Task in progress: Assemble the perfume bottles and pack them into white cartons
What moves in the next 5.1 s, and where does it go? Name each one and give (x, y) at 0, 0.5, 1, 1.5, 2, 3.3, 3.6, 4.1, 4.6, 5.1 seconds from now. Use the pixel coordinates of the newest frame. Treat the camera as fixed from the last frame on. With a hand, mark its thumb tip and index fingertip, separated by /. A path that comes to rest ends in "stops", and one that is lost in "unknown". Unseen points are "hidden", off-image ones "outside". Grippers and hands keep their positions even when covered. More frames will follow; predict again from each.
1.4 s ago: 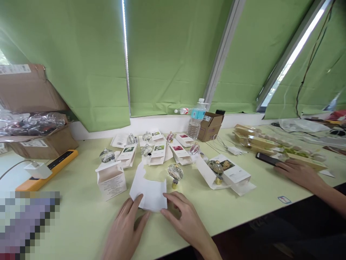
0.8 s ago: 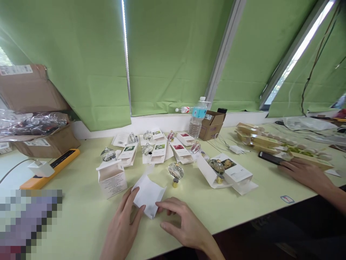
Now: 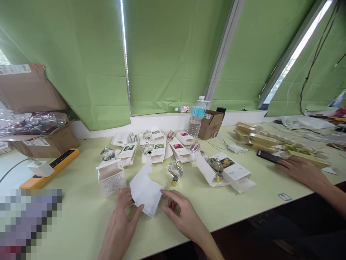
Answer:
white folding cardboard insert: (146, 191) (151, 192) (152, 191) (155, 191) (157, 192) (154, 191) stops
left hand: (141, 204)/(131, 190) (144, 208)/(140, 190) (154, 215)/(142, 186) (153, 210)/(146, 187) (151, 211)/(148, 192) (150, 210)/(150, 191) (150, 210)/(147, 189) (151, 211)/(146, 191) (146, 207)/(143, 195) (142, 205)/(142, 196)
right hand: (166, 208)/(161, 193) (166, 208)/(161, 193) (164, 210)/(159, 195) (165, 208)/(158, 198) (167, 203)/(160, 204) (170, 198)/(175, 212) (170, 199)/(174, 212) (169, 198)/(165, 204) (165, 192)/(168, 204) (161, 191)/(166, 202)

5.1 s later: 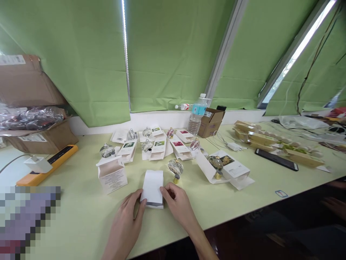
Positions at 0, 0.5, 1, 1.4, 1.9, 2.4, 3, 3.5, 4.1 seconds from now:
white folding cardboard insert: (153, 188) (152, 189) (153, 189) (154, 189) (156, 191) (156, 190) (155, 192) (153, 188) (148, 176)
left hand: (143, 201)/(143, 192) (142, 201)/(145, 192) (147, 205)/(145, 190) (146, 207)/(145, 191) (147, 212)/(148, 197) (147, 209)/(149, 197) (145, 202)/(147, 196) (144, 200)/(142, 189) (139, 180)/(140, 173)
right hand: (162, 188)/(166, 199) (161, 190)/(165, 201) (166, 190)/(165, 197) (164, 213)/(166, 186) (166, 212)/(164, 191) (167, 207)/(164, 192) (167, 198)/(162, 187) (165, 196)/(161, 186) (157, 182)/(153, 173)

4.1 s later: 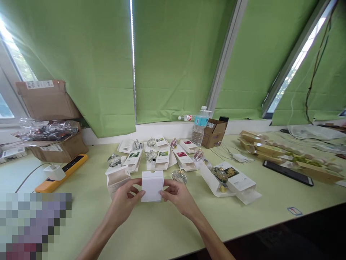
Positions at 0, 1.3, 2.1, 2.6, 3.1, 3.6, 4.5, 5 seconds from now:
white folding cardboard insert: (152, 186) (149, 188) (154, 181) (160, 176) (147, 159) (139, 162) (149, 159) (148, 161)
white carton with printed text: (118, 181) (118, 181) (125, 185) (138, 186) (141, 191) stops
left hand: (144, 190)/(145, 183) (134, 194)/(135, 188) (123, 183)/(122, 173) (137, 181)/(135, 172) (140, 184)/(139, 173) (141, 186)/(141, 175) (140, 186)/(136, 178) (140, 186)/(137, 174)
right hand: (161, 193)/(157, 183) (152, 186)/(153, 186) (157, 179)/(156, 179) (166, 166)/(163, 167) (158, 149)/(158, 155) (150, 151)/(149, 155) (159, 150)/(157, 153) (157, 152)/(156, 154)

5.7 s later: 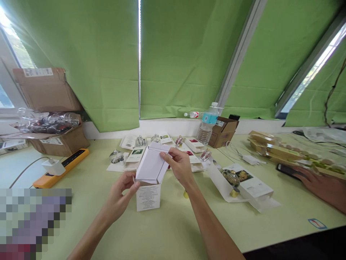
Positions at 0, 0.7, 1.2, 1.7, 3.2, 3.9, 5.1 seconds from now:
white carton with printed text: (148, 196) (151, 196) (153, 196) (151, 186) stops
left hand: (140, 182)/(142, 177) (138, 181)/(139, 177) (139, 184)/(144, 181) (144, 179)/(141, 170) stops
right hand: (163, 154)/(160, 152) (160, 157)/(157, 156) (155, 160)/(155, 160) (158, 159)/(155, 157) (163, 160)/(160, 165) (162, 163)/(159, 165) (159, 169)/(157, 169)

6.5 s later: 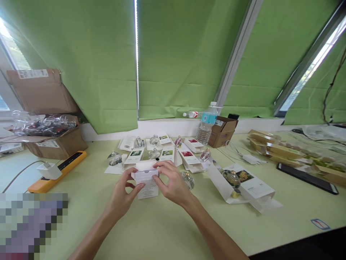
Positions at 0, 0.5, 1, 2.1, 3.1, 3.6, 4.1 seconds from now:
white folding cardboard insert: (146, 175) (146, 175) (146, 175) (145, 175) (144, 173) (141, 170) (139, 169)
white carton with printed text: (147, 188) (147, 188) (147, 188) (146, 187) (145, 184) (141, 181) (140, 179)
left hand: (142, 182)/(139, 172) (142, 182)/(138, 172) (141, 183)/(139, 172) (140, 181)/(137, 173) (142, 183)/(131, 164) (140, 183)/(140, 176) (138, 182)/(137, 175)
right hand: (157, 177)/(156, 179) (156, 173)/(156, 183) (155, 175)/(152, 178) (155, 175)/(153, 170) (160, 169)/(162, 181) (161, 169)/(157, 165) (157, 173)/(160, 184)

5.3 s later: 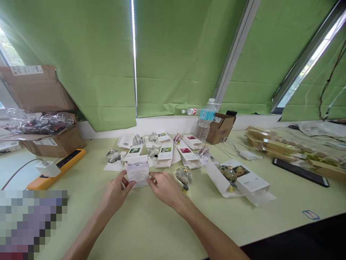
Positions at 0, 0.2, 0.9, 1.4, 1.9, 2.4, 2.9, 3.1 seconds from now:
white folding cardboard insert: (137, 165) (137, 165) (122, 166) (109, 170) stops
white carton with printed text: (138, 174) (138, 174) (123, 176) (111, 180) stops
left hand: (135, 181)/(132, 177) (134, 180)/(131, 176) (120, 183)/(117, 179) (108, 188)/(105, 182) (104, 178)/(100, 184) (133, 189)/(126, 201) (138, 192)/(132, 203) (143, 194)/(143, 197)
right hand: (149, 179)/(151, 184) (151, 177)/(153, 182) (153, 176)/(153, 180) (153, 177)/(154, 182) (160, 168)/(161, 177) (181, 180)/(183, 181) (177, 187)/(174, 188) (168, 190)/(167, 189)

